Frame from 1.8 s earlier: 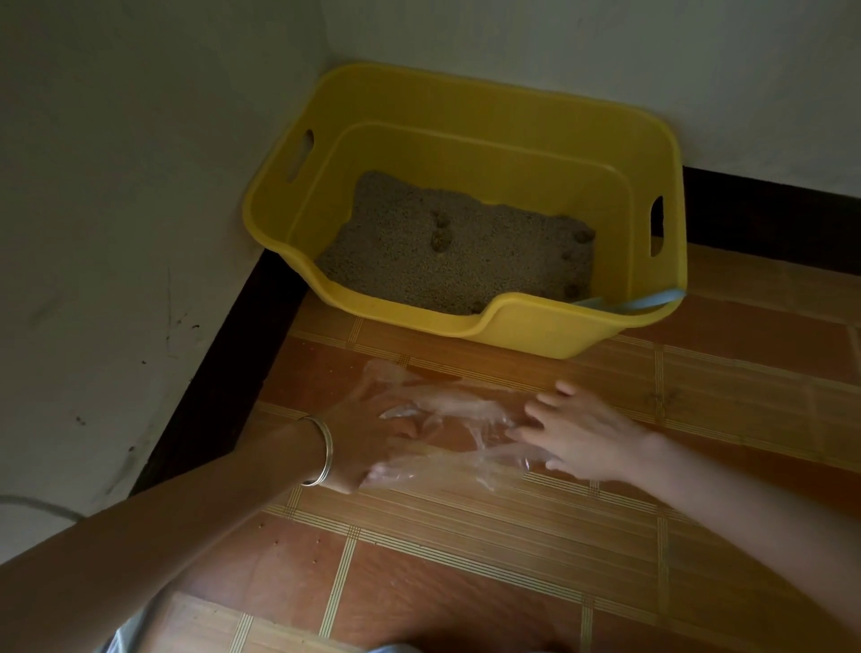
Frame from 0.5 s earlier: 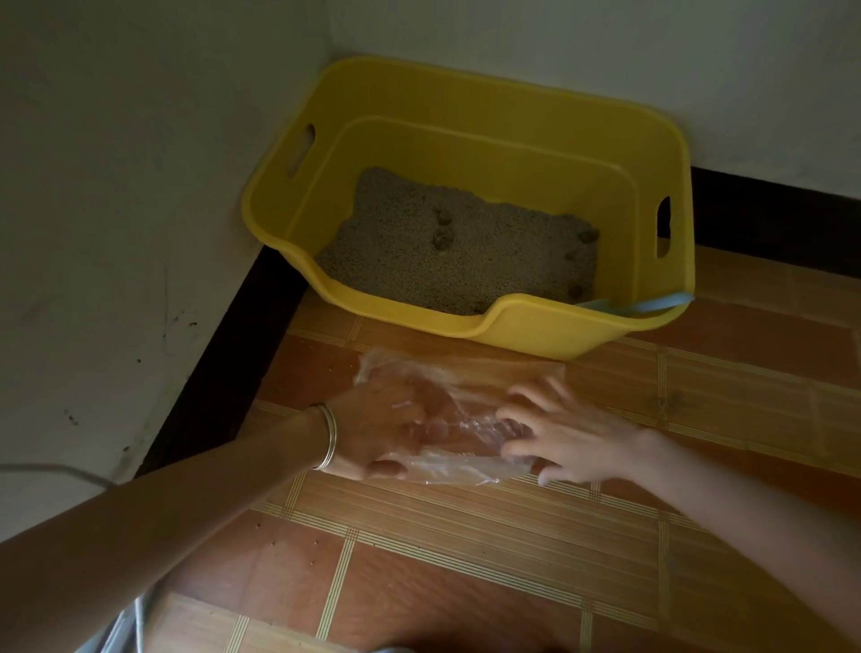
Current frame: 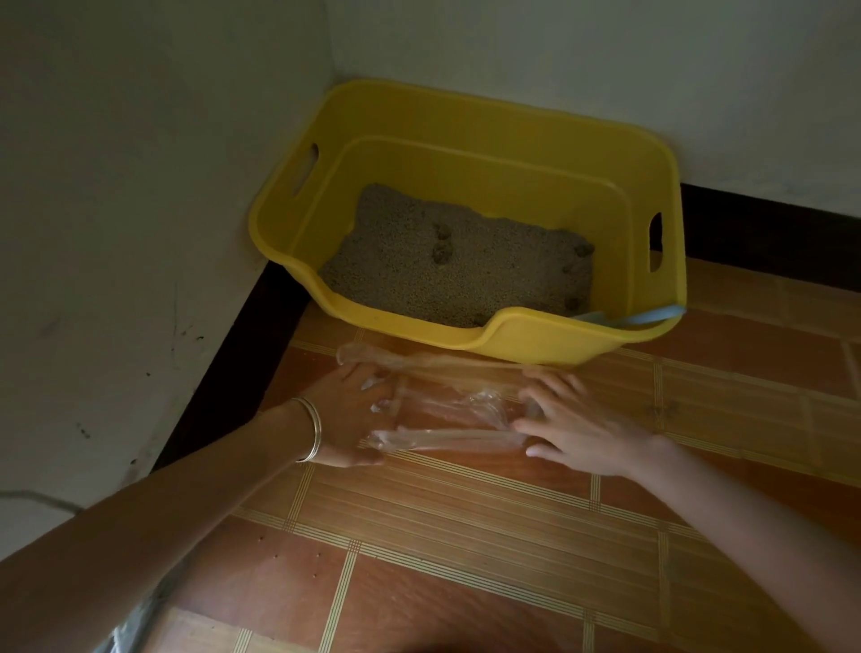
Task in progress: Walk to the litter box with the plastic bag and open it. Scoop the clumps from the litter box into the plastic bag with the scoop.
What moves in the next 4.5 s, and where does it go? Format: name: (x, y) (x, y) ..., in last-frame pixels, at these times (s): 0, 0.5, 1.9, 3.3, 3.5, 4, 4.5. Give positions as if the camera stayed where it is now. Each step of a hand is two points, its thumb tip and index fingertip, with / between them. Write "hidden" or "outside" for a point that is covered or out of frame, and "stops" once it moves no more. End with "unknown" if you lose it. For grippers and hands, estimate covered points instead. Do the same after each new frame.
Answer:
light blue litter scoop: (626, 319) (626, 319) (538, 293) (501, 256) (478, 250) (425, 220) (404, 200)
cat litter clumps: (441, 244) (441, 244) (441, 244) (441, 244) (441, 244) (410, 226) (396, 209)
left hand: (391, 456)/(404, 416) (380, 355)/(402, 336) (356, 271)/(352, 277) (332, 255)/(334, 265) (334, 257)/(338, 266) stops
right hand: (527, 452)/(513, 427) (521, 356)/(500, 341) (569, 291)/(568, 272) (538, 261)/(538, 255) (509, 255)/(512, 248) (452, 233)/(457, 224) (443, 223)/(448, 207)

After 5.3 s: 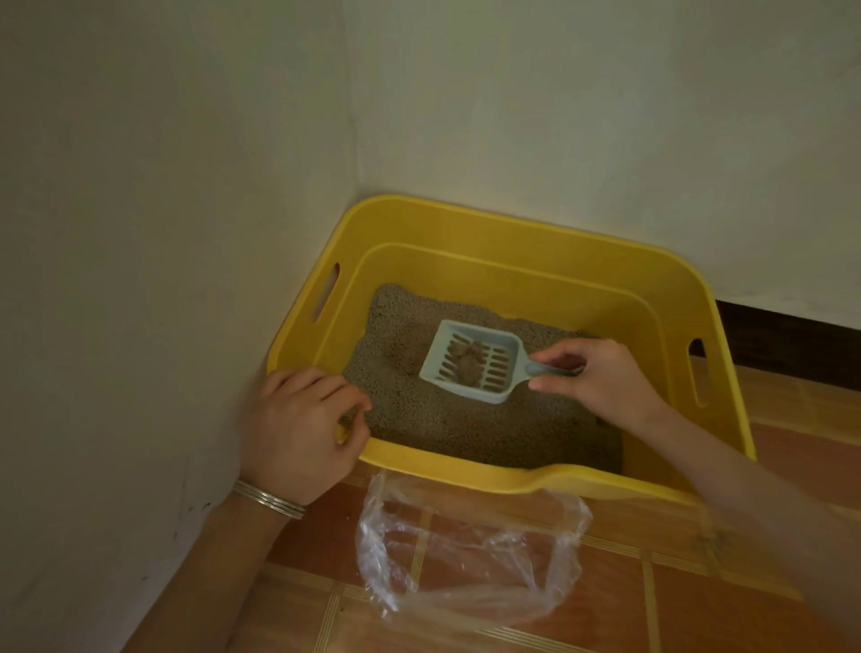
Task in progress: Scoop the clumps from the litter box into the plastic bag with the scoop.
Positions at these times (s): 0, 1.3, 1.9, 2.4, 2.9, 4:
clear plastic bag: (471, 552) (463, 570) (460, 559) (465, 539) stops
light blue litter scoop: (484, 362) (464, 525) (453, 523) (564, 423) (582, 334) (621, 335)
cat litter clumps: (467, 361) (443, 508) (411, 550) stops
left hand: (362, 410)/(366, 416) (371, 585)/(385, 539) (366, 580)/(380, 534) (408, 500)/(428, 468) (452, 456)/(438, 435) (414, 412)/(400, 401)
right hand: (528, 385)/(528, 361) (524, 562)/(516, 526) (522, 546)/(502, 526) (630, 477)/(637, 440) (626, 331)/(618, 314) (664, 319)/(653, 321)

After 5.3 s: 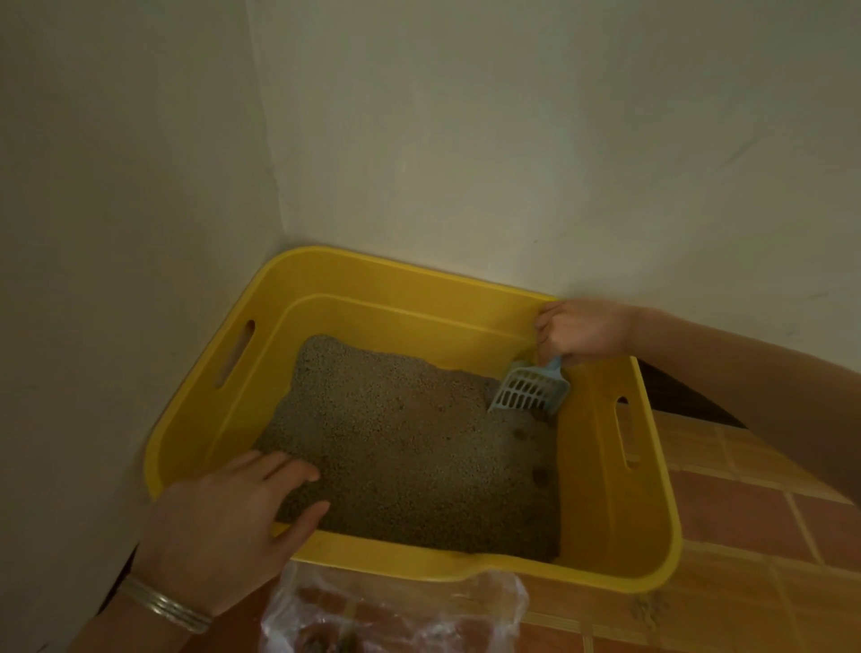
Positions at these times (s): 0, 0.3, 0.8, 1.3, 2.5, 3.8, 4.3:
light blue litter scoop: (534, 388) (533, 388) (537, 407) (535, 449) (526, 458) (468, 437) (470, 441)
cat litter clumps: (535, 444) (535, 444) (535, 444) (532, 473) (526, 477) (445, 443) (445, 447)
left hand: (328, 493)/(322, 488) (327, 491)/(322, 489) (315, 503)/(317, 495) (331, 520)/(319, 511) (259, 608)/(269, 551) (241, 625)/(238, 556) (253, 600)/(253, 544)
right hand: (563, 359)/(555, 358) (572, 353)/(563, 354) (562, 379)/(543, 376) (567, 416)/(547, 421) (544, 431)/(535, 431) (517, 455)/(511, 432) (519, 457)/(516, 433)

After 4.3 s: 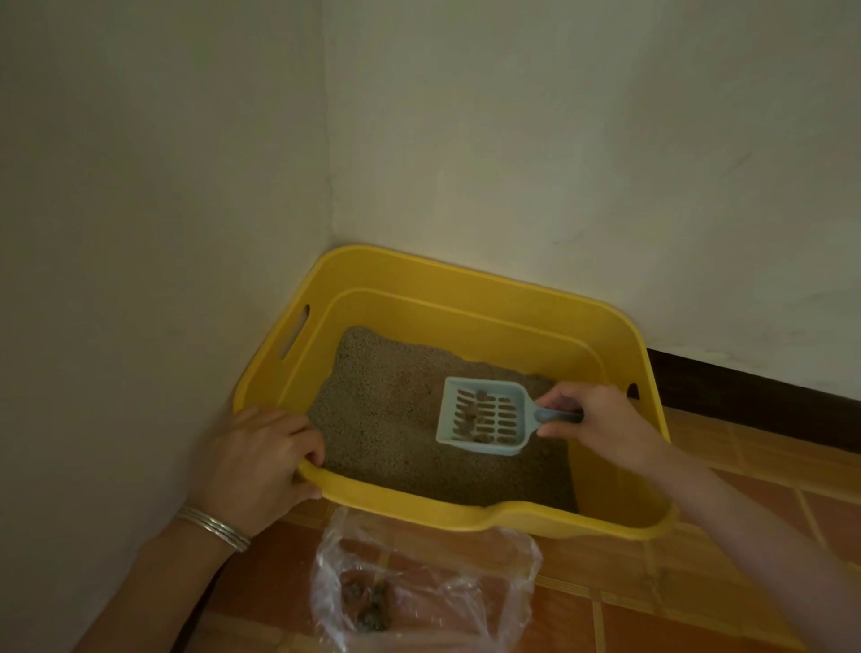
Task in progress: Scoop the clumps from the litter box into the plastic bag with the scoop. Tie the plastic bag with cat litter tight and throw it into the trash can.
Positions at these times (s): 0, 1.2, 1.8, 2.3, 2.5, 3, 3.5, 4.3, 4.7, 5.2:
clear plastic bag: (425, 584) (418, 619) (413, 609) (412, 603) (413, 602) (425, 598) (424, 596) (424, 592) (420, 593) (413, 585)
light blue litter scoop: (494, 416) (420, 584) (414, 564) (417, 569) (427, 564) (518, 425) (523, 466) (527, 494) stops
cat litter clumps: (472, 416) (403, 584) (396, 593) hidden hidden hidden hidden hidden hidden hidden
left hand: (309, 535)/(311, 485) (345, 566)/(355, 526) (324, 581)/(330, 563) (321, 581)/(331, 562) (320, 586)/(330, 566) (336, 582)/(356, 544) (354, 574)/(375, 547) (359, 627)/(372, 570) (324, 613)/(330, 553) (331, 562)/(326, 540)
right hand: (537, 431)/(535, 410) (476, 624)/(470, 579) (492, 576)/(463, 549) (508, 592)/(469, 560) (511, 588)/(476, 557) (573, 480)/(571, 434) (567, 490)/(561, 456) (507, 585)/(510, 557) (490, 581)/(509, 549) (508, 553)/(497, 543)

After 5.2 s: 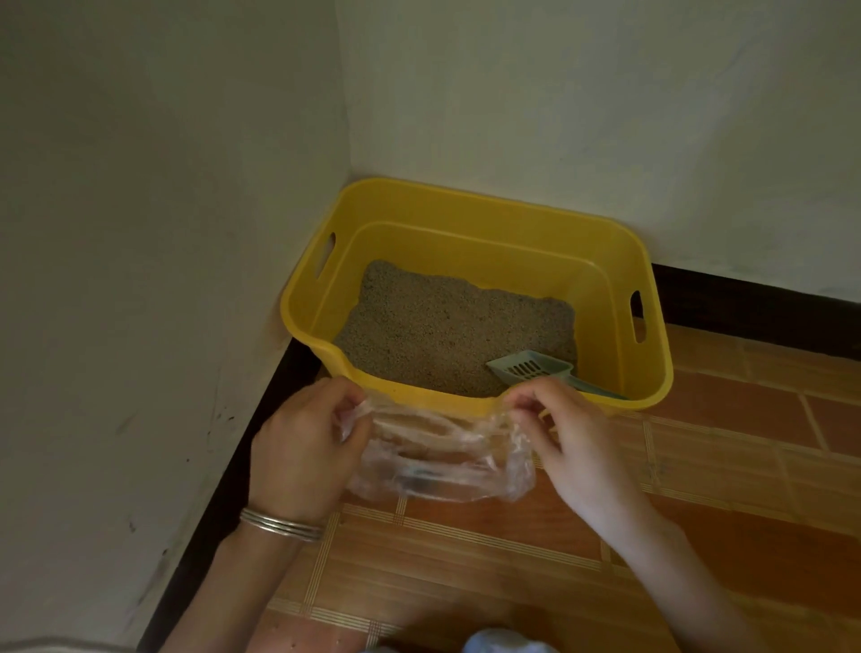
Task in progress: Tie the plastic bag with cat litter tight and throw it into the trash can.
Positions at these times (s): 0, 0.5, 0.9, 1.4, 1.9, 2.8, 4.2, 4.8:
clear plastic bag: (439, 452) (443, 446) (443, 439) (454, 435) (440, 413) (437, 453) (419, 458) (431, 455)
left hand: (371, 413)/(366, 403) (372, 393)/(366, 384) (350, 373)/(348, 375) (356, 379)/(350, 391) (393, 375)/(394, 367) (440, 399)/(450, 385) (420, 418)/(443, 408) (432, 431)/(426, 418)
right hand: (515, 414)/(506, 405) (520, 422)/(511, 403) (524, 407)/(516, 380) (529, 397)/(534, 391) (493, 371)/(491, 305) (439, 402)/(429, 386) (441, 422)/(449, 425) (439, 433)/(470, 428)

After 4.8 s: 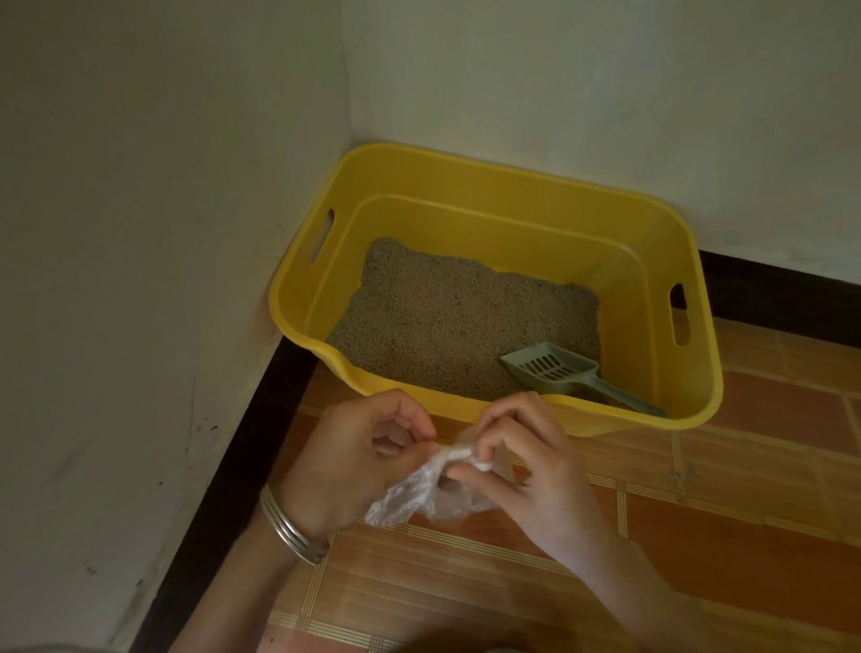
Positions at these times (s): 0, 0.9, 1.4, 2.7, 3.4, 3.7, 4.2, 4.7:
clear plastic bag: (441, 485) (433, 463) (438, 484) outside hidden hidden hidden hidden
left hand: (442, 453)/(435, 441) (354, 424)/(358, 420) (444, 440)/(425, 428) outside unknown
right hand: (451, 459)/(487, 454) (534, 482)/(549, 494) (440, 447)/(452, 444) outside unknown

